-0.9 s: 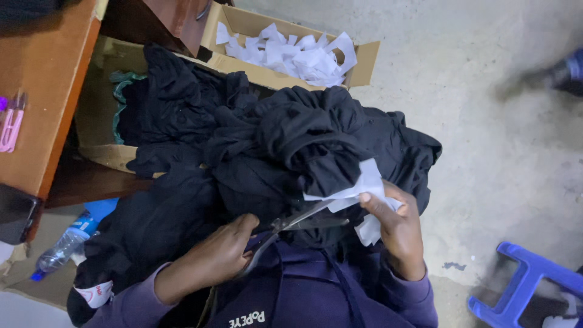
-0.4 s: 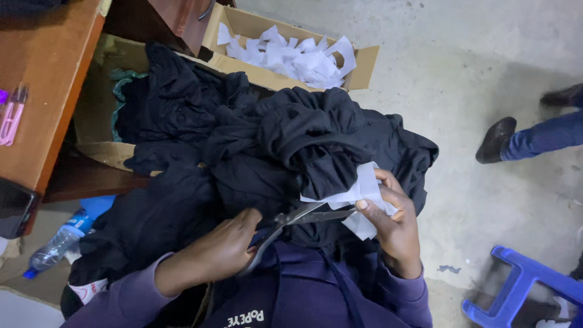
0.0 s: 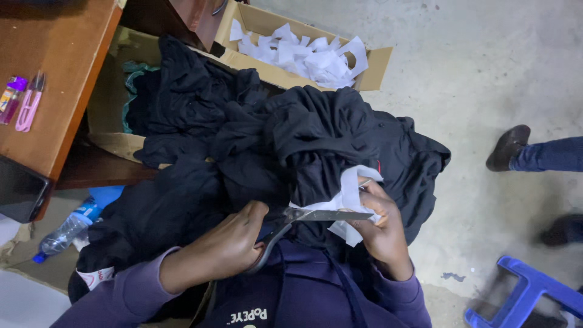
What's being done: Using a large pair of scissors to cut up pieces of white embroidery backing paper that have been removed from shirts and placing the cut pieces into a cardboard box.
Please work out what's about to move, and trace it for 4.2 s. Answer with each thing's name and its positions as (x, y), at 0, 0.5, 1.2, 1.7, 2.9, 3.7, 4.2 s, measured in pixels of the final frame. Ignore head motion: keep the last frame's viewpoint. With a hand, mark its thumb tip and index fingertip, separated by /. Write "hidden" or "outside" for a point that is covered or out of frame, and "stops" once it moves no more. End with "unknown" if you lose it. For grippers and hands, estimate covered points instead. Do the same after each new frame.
large scissors: (297, 216) (300, 215) (351, 110) (329, 92) (301, 118) (315, 142) (309, 146)
white backing paper: (351, 198) (342, 202) (356, 160) (336, 161) (349, 154) (341, 156) (353, 161)
black shirt: (321, 150) (319, 146) (323, 172) (332, 183) (312, 179) stops
left hand: (265, 248)/(264, 231) (272, 246)/(267, 233) (326, 156)/(317, 140) (321, 143)/(317, 132) (306, 161)/(296, 137) (300, 181)/(295, 164) (295, 200)/(281, 178)
right hand: (342, 216)/(338, 212) (332, 218)/(329, 211) (343, 204)/(351, 190) (367, 171)/(366, 167) (349, 171)/(350, 173) (351, 185)/(347, 169) (338, 171)/(334, 179)

